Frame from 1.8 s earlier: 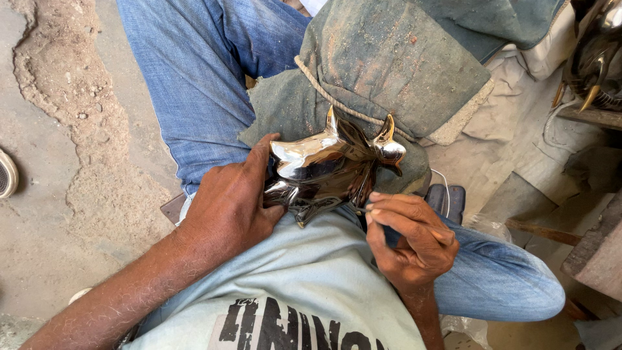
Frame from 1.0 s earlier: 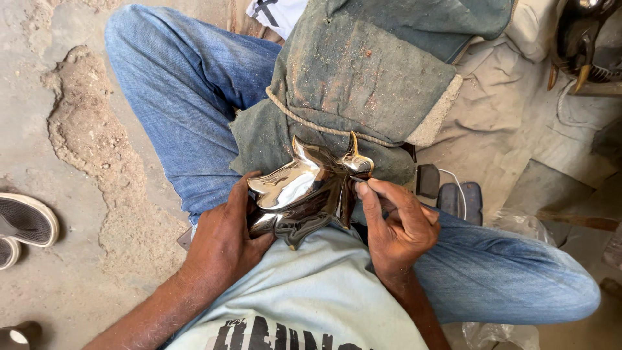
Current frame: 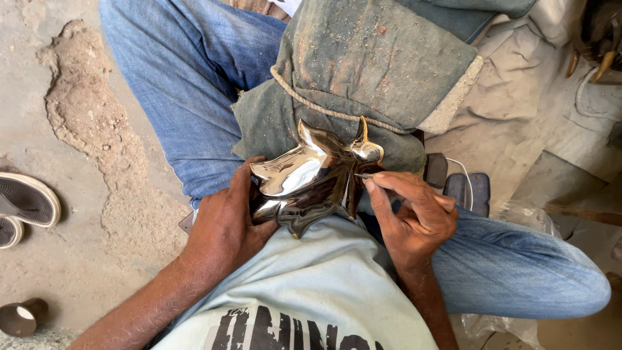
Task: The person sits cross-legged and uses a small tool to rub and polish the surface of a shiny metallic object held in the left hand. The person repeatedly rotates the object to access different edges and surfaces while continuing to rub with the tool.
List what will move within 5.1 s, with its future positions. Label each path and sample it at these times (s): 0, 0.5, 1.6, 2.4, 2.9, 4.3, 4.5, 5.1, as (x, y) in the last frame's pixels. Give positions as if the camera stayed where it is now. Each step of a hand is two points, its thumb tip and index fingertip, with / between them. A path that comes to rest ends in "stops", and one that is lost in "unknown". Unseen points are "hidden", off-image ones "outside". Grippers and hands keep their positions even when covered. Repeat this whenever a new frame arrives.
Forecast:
shiny leaf-shaped metal ornament: (311, 180) (314, 180) (315, 179) (341, 97) (361, 102) (356, 87) (356, 83) (354, 82)
thin metal hand tool: (367, 176) (363, 186) (362, 210) (388, 172) (453, 160) (354, 157) (349, 152) (341, 157)
left hand: (273, 219)/(255, 156) (275, 223)/(256, 157) (276, 220)/(257, 155) outside outside outside outside outside
right hand: (370, 182)/(382, 175) (367, 191)/(377, 188) (369, 213)/(375, 212) (390, 175)/(407, 171) (465, 167)/(480, 166) (352, 161)/(366, 159) (348, 159)/(360, 157) (341, 162)/(353, 161)

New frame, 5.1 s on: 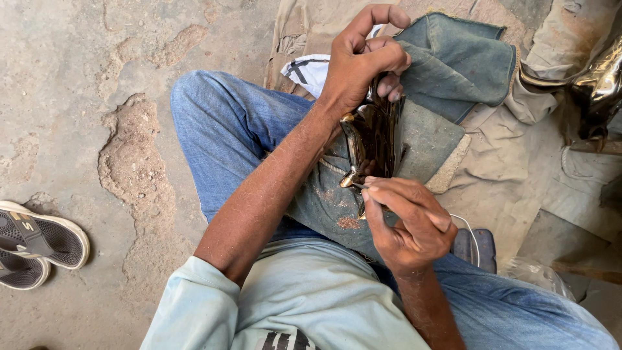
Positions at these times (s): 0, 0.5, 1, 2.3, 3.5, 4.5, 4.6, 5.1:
shiny leaf-shaped metal ornament: (371, 136) (371, 137) (372, 138) (370, 139) (338, 195) (340, 195) (342, 196) (350, 185)
thin metal hand tool: (364, 187) (362, 194) (370, 189) (366, 195) (391, 226) (389, 227) (389, 228) (406, 230)
left hand: (398, 54)/(404, 19) (399, 51)/(403, 15) (400, 52)/(406, 16) (396, 60)/(404, 20) (311, 236)/(288, 227) (313, 235)/(290, 229) (314, 235)/(290, 229) (324, 225)/(303, 202)
right hand: (364, 192)/(374, 189) (362, 199)/(370, 200) (369, 194)/(380, 194) (362, 200)/(373, 200) (391, 230)/(402, 227) (391, 231)/(401, 226) (389, 232)/(401, 227) (407, 234)/(418, 230)

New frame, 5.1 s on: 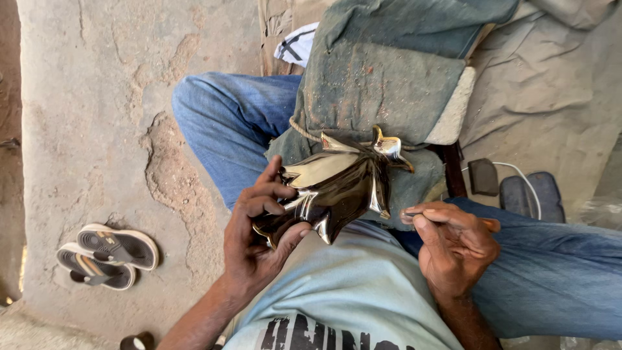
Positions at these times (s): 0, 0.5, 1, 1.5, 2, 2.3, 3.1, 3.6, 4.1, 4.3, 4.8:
shiny leaf-shaped metal ornament: (330, 185) (331, 173) (308, 149) (329, 127) (354, 102) (361, 103) (345, 117) (352, 183) (386, 148) (389, 152) (354, 138)
thin metal hand tool: (416, 214) (410, 230) (421, 232) (421, 204) (325, 210) (360, 182) (440, 118) hidden hidden hidden hidden
left hand: (310, 233)/(282, 215) (299, 190)/(257, 172) (249, 138)/(239, 142) (277, 100)/(263, 77) (342, 27)/(333, 11) (343, 7)/outside (324, 21)/(317, 18) (332, 63)/(325, 78) (376, 40)/(372, 61) (385, 45)/(376, 64) (367, 44)/(343, 29)
right hand: (419, 218)/(429, 212) (407, 233)/(411, 228) (417, 238)/(422, 232) (414, 205)/(421, 194) (335, 228)/(314, 213) (311, 303)/(276, 298) (430, 124)/(442, 112) (437, 172)/(439, 165) (320, 196)/(314, 179) (317, 206)/(308, 188) (462, 182)/(471, 151)

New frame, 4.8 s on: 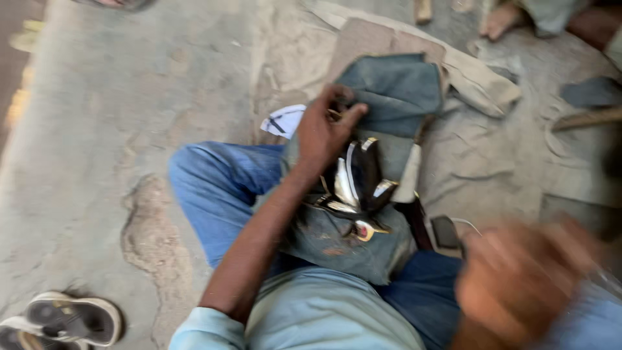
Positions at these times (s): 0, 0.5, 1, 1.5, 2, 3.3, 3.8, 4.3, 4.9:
shiny leaf-shaped metal ornament: (357, 178) (370, 173) (366, 174) (366, 173) (367, 171) (351, 164) stops
thin metal hand tool: hidden (424, 190) (427, 188) (420, 189) (412, 202) (391, 195) (389, 196) (400, 200) (402, 170)
left hand: (369, 109)/(352, 97) (373, 99)/(359, 92) (370, 99)/(357, 91) (368, 99)/(353, 92) (364, 99)/(347, 91) (335, 92)/(316, 89) (336, 95)/(316, 90) stops
right hand: (440, 208)/(445, 185) (424, 195)/(438, 191) (428, 191)/(432, 186) (421, 195)/(428, 190) (412, 206)/(419, 203) (393, 196)/(398, 191) (391, 198)/(395, 193) (401, 197)/(404, 192) (402, 171)/(410, 165)

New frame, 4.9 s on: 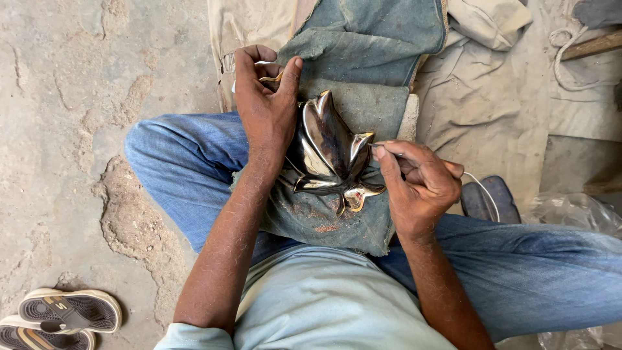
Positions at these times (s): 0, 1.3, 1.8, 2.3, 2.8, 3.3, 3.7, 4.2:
shiny leaf-shaped metal ornament: (326, 142) (325, 141) (326, 141) (308, 201) (314, 231) (315, 242) stops
thin metal hand tool: (381, 147) (368, 173) (370, 182) (391, 189) (356, 201) (339, 200) (336, 199) (335, 202)
left hand: (298, 61)/(272, 59) (296, 61)/(270, 58) (297, 57)/(275, 58) (277, 214)/(257, 186) (302, 268)/(274, 249) (309, 282)/(282, 257) stops
right hand: (381, 148)/(390, 141) (371, 177)/(378, 175) (375, 184)/(379, 179) (386, 194)/(399, 183) (356, 204)/(367, 192) (342, 200)/(345, 194) (340, 200)/(343, 192) (339, 205)/(343, 201)

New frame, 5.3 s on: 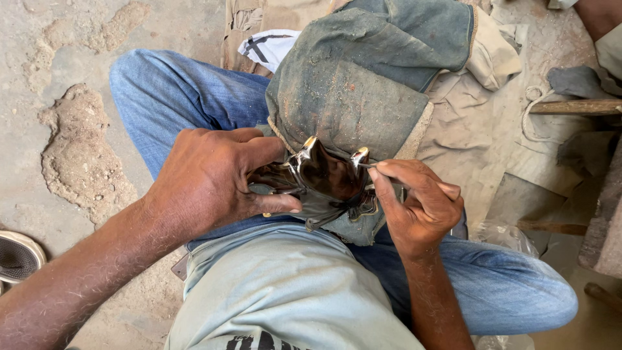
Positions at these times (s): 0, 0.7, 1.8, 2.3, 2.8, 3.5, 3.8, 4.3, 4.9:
shiny leaf-shaped metal ornament: (321, 180) (323, 178) (314, 164) (314, 165) (312, 163) (307, 160) (306, 157) (306, 155) (315, 163)
thin metal hand tool: (372, 166) (370, 160) (364, 166) (361, 162) (359, 163) (359, 177) (359, 181) (360, 185) (370, 156)
left hand: (295, 215)/(288, 152) (293, 213)/(280, 157) (284, 178)/(267, 140) (282, 181)/(268, 141) (280, 181)/(271, 137) (276, 175)/(264, 133) (276, 172)/(261, 134) (278, 170)/(264, 135) (289, 187)/(263, 140)
right hand: (375, 170)/(385, 164) (371, 164)/(379, 158) (365, 172)/(375, 167) (363, 165)/(371, 158) (362, 166)/(370, 161) (360, 179)/(371, 176) (360, 184)/(370, 182) (361, 189)/(369, 186) (371, 160)/(382, 155)

